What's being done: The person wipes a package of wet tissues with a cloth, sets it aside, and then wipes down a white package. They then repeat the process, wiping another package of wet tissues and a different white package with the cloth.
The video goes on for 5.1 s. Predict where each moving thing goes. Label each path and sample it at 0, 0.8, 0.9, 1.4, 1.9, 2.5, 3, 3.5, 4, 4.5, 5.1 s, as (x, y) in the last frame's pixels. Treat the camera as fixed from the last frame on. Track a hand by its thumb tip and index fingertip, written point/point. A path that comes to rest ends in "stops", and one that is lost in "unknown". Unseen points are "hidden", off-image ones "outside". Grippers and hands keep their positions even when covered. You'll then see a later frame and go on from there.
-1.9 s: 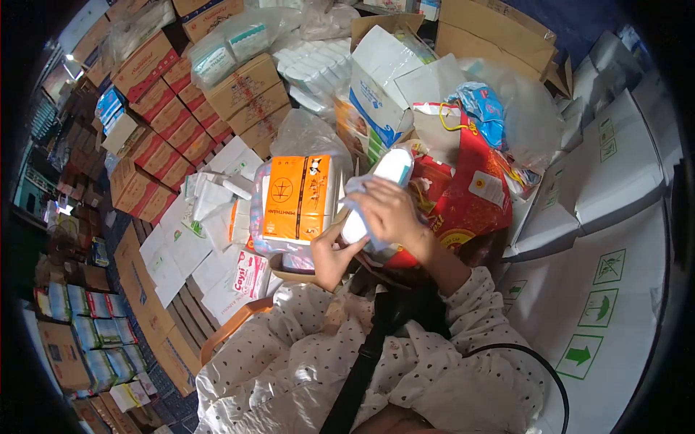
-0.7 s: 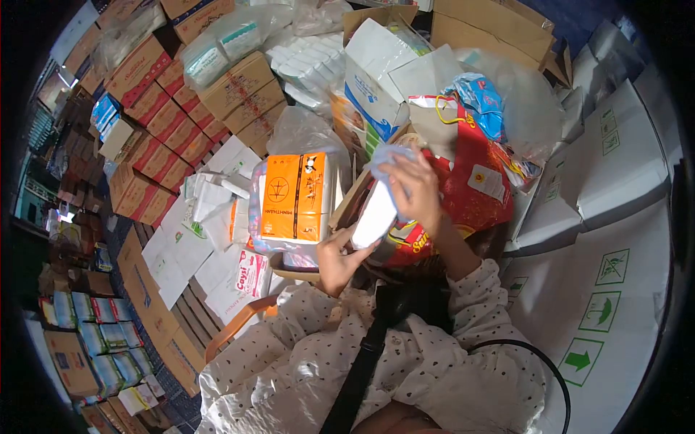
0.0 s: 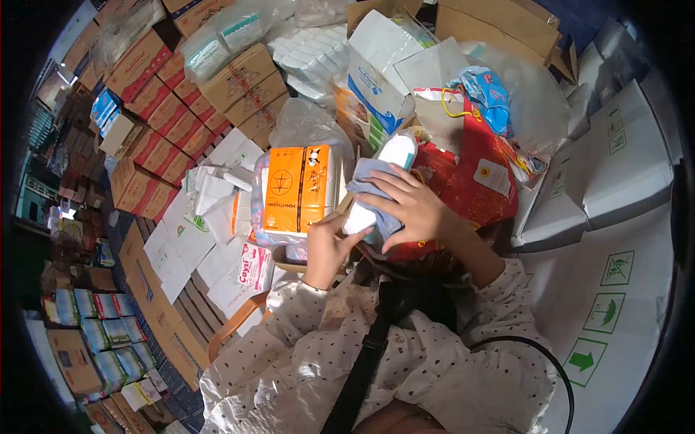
teal and white Caysi tissue package: (380, 187) (416, 171) (414, 173) (387, 181) (387, 172) (396, 177) (390, 200) (386, 196) (388, 191) (373, 210) (364, 208)
light blue cloth: (376, 193) (481, 201) (480, 204) (452, 167) (391, 174) (371, 192) (454, 161) (396, 222) (401, 204) (408, 189) (353, 221)
left hand: (367, 229)/(354, 210) (342, 220)/(314, 188) (343, 224)/(319, 186) (360, 218)/(339, 185) (352, 230)/(322, 199) (355, 229)/(329, 209) (354, 249)/(329, 225) (359, 246)/(331, 228) (370, 246)/(340, 227) (352, 244)/(332, 220) (344, 245)/(325, 225)
right hand: (385, 241)/(363, 196) (467, 183)/(485, 137) (471, 181)/(489, 138) (448, 163)/(462, 140) (390, 156)/(384, 148) (382, 200)/(371, 186) (472, 158)/(453, 134) (421, 222)/(389, 201) (425, 210)/(399, 189) (420, 163)/(409, 164) (357, 215)/(350, 200)

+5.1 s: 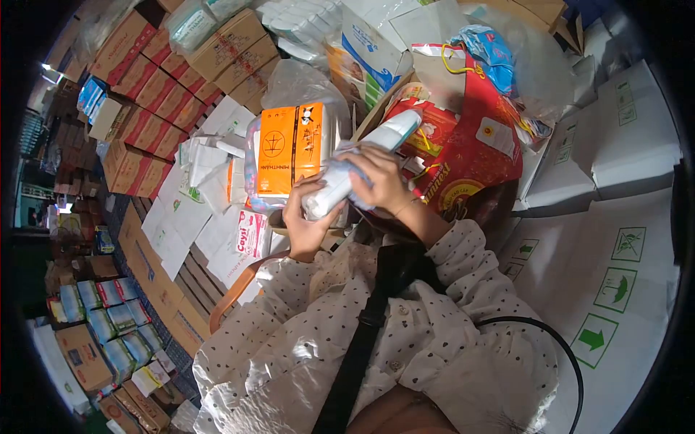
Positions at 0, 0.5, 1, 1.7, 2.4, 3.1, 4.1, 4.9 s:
teal and white Caysi tissue package: (362, 163) (360, 158) (351, 165) (350, 160) (349, 169) (356, 158) (351, 166) (351, 167)
light blue cloth: (350, 177) (354, 165) (378, 153) (347, 165) (363, 157) (332, 183) (385, 151) (394, 141)
left hand: (341, 204)/(319, 183) (347, 190)/(327, 173) (332, 196)/(312, 180) (324, 190)/(306, 176) (320, 196)/(302, 182) (330, 184)/(311, 168) (328, 182)/(309, 166) (321, 186)/(302, 172)
right hand: (354, 170)/(346, 155) (359, 157)/(353, 146) (379, 141)/(374, 128) (348, 158)/(342, 145) (361, 153)/(353, 140) (333, 170)/(325, 155) (382, 131)/(379, 122) (390, 130)/(386, 118)

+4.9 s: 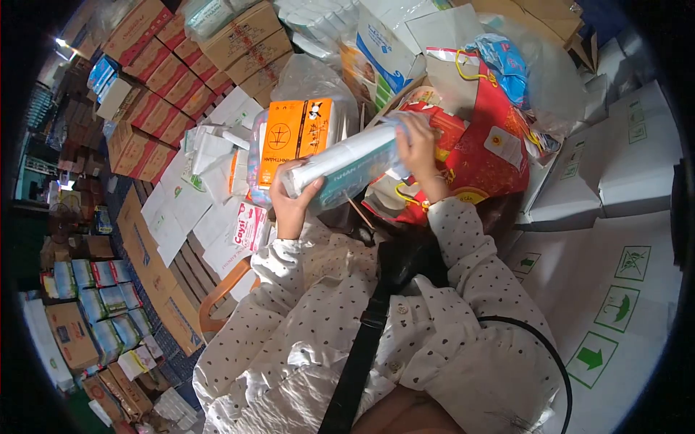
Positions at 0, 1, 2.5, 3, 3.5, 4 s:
light blue cloth: (400, 141) (389, 159) (352, 182) (392, 141) (350, 197) (382, 154)
left hand: (321, 180)/(303, 165) (296, 147)/(299, 140) (300, 186)/(319, 184) (303, 180)/(323, 181) (300, 189)/(317, 187) (319, 215)/(308, 186)
right hand: (397, 130)/(393, 116) (383, 142)/(382, 117) (329, 194)/(308, 181) (387, 131)/(377, 111) (331, 214)/(307, 201) (386, 157)/(373, 136)

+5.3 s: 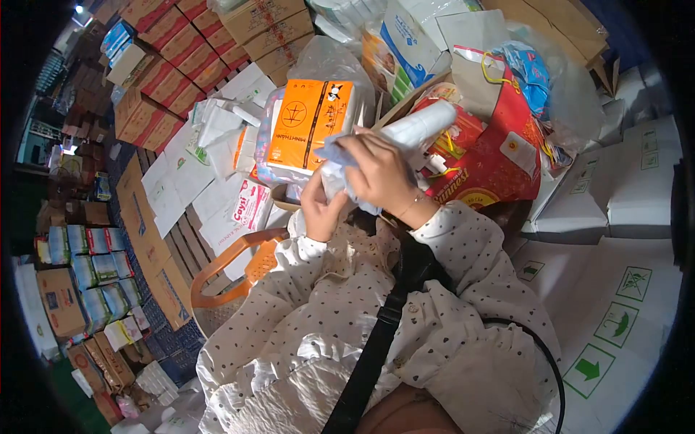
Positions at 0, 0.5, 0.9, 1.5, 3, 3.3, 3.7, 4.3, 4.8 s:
teal and white Caysi tissue package: (386, 146) (371, 155) (379, 143) (363, 153) (344, 141) (352, 143) (362, 151) (369, 155) (367, 154)
light blue cloth: (347, 168) (423, 114) (345, 163) (412, 108) (383, 125) (390, 114) (392, 114) (400, 120) (395, 130)
left hand: (345, 188)/(330, 160) (339, 192)/(329, 167) (336, 194)/(324, 172) (329, 198)/(315, 173) (303, 171)/(299, 164) (304, 178)/(312, 173) (325, 201)/(332, 204) (331, 207)/(331, 195) (329, 204)/(328, 189)
right hand: (349, 162)/(341, 141) (424, 103)/(423, 90) (342, 177)/(328, 157) (416, 97)/(411, 83) (363, 136)/(353, 109) (363, 123)/(355, 102) (366, 122)/(351, 103) (383, 124)/(364, 112) (384, 134)/(363, 126)

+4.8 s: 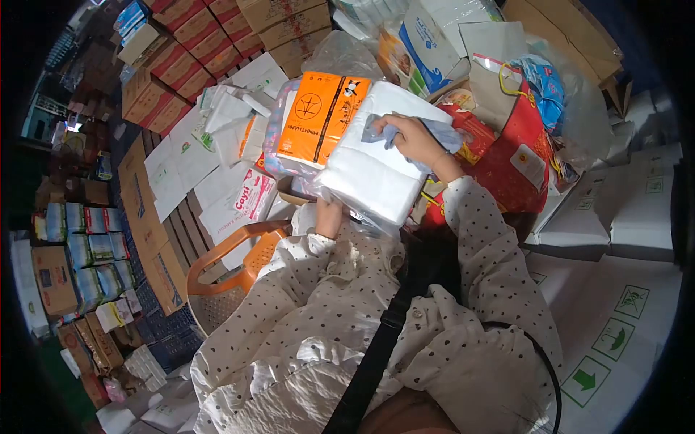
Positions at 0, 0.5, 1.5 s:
light blue cloth: (413, 131) (410, 130) (427, 125)
right hand: (400, 134)/(381, 125) (397, 133)/(380, 123) (420, 130)/(406, 113)

